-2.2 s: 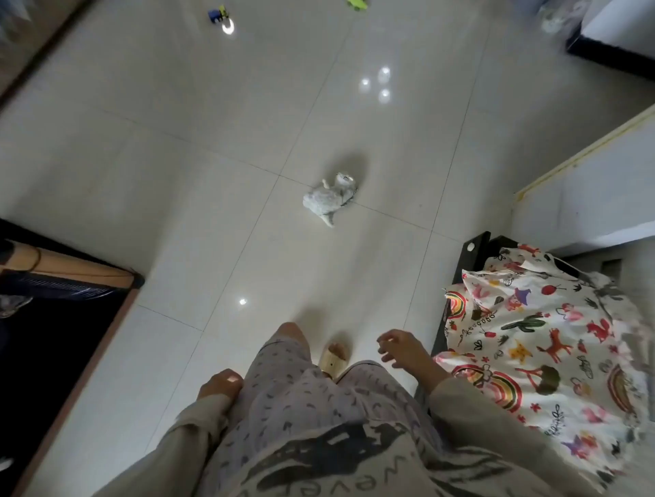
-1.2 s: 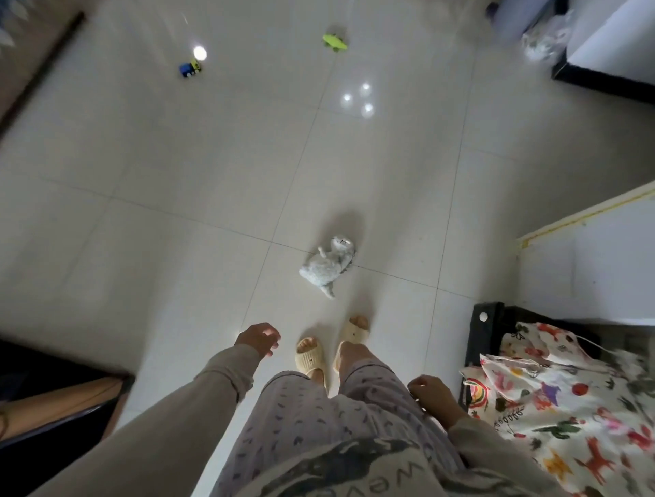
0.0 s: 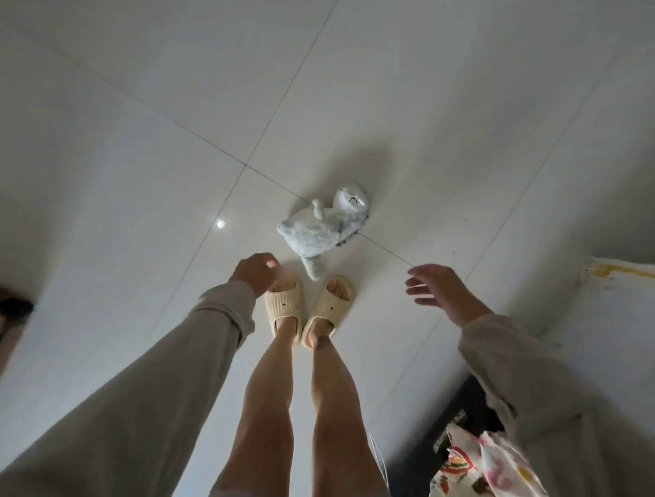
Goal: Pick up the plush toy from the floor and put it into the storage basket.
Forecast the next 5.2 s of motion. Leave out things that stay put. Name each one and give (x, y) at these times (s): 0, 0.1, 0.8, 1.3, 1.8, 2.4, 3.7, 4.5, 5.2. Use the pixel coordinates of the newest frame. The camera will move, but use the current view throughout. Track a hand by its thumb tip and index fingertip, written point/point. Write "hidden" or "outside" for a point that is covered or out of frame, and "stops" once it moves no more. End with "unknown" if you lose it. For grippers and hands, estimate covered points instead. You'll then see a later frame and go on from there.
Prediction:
grey-green plush dinosaur: (321, 229) (321, 229) (316, 235) (316, 251) (423, 448) outside hidden hidden hidden
left hand: (275, 272)/(277, 274) (274, 257)/(275, 259) (287, 219)/(289, 224) (242, 211)/(244, 203) unknown
right hand: (411, 274)/(407, 277) (398, 241)/(394, 242) (353, 202)/(360, 208) (418, 243)/(412, 248) outside/(641, 385) outside unknown

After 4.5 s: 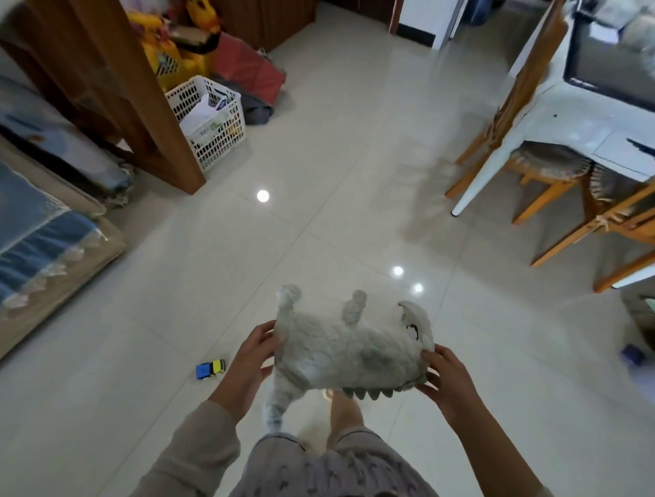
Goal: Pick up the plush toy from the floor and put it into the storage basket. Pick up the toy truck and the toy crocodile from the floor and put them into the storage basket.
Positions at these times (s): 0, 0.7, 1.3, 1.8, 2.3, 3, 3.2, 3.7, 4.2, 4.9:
grey-green plush dinosaur: (343, 354) (313, 190) (297, 93) (275, 54) (244, 32) (198, 8) (195, 14) (186, 41) (183, 108) (188, 105)
left hand: (283, 335)/(289, 325) (264, 197)/(269, 190) (258, 95)/(261, 89) (247, 67)/(246, 60) (220, 41)/(218, 35) (171, 13)/(168, 12) (171, 20)/(170, 26) (164, 49)/(166, 57) (168, 117)/(169, 120) (190, 88)/(193, 94)
right hand: (420, 354)/(416, 348) (366, 176)/(364, 177) (341, 92)/(340, 93) (308, 42)/(307, 45) (268, 18)/(267, 25) (227, 0)/(228, 6) (220, 4)/(222, 10) (208, 34)/(209, 34) (207, 99)/(206, 99) (213, 62)/(214, 67)

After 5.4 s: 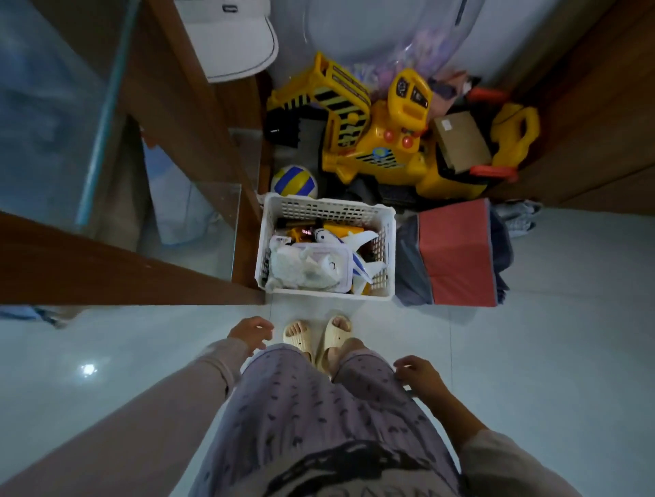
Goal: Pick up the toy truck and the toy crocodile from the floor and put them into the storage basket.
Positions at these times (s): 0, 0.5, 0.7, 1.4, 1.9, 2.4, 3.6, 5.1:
left hand: (269, 332)/(274, 331) (206, 405)/(218, 403) (266, 478)/(269, 470) outside outside outside outside outside
right hand: (400, 372)/(395, 373) (408, 322)/(408, 328) (387, 287)/(387, 289) (239, 388)/(243, 386) (190, 417)/(199, 412) outside outside outside

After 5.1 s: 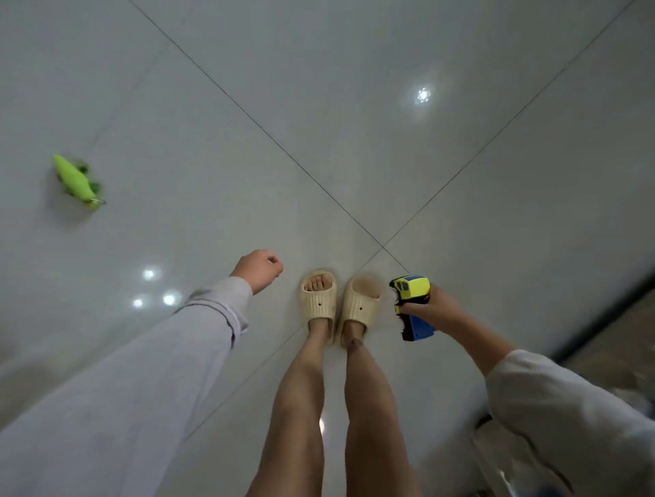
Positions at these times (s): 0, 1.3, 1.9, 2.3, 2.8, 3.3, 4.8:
blue and yellow toy truck: (413, 305) (111, 341) outside outside outside (50, 85) outside
green toy crocodile: (77, 182) (77, 182) (77, 182) (77, 182) (77, 182) (73, 174) outside
left hand: (277, 267)/(281, 273) outside outside outside outside (20, 168)/(26, 176) outside
right hand: (401, 312)/(404, 305) (121, 342)/(125, 360) outside/(45, 83) outside outside (38, 89)/(64, 91) outside

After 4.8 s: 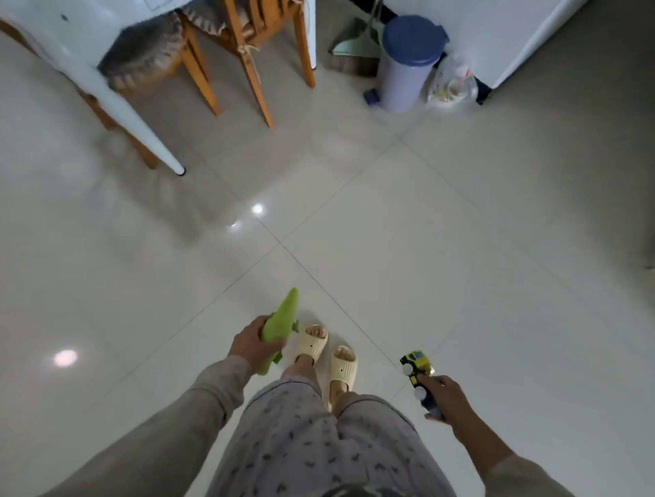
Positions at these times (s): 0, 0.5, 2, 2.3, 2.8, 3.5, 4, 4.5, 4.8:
blue and yellow toy truck: (422, 380) (333, 350) outside outside outside outside outside outside outside
green toy crocodile: (278, 328) (204, 470) outside outside outside outside outside outside outside
left hand: (284, 341)/(279, 325) (206, 481)/(193, 478) outside outside outside outside outside outside outside
right hand: (417, 380)/(424, 388) (330, 355)/(340, 349) outside outside outside outside outside outside outside

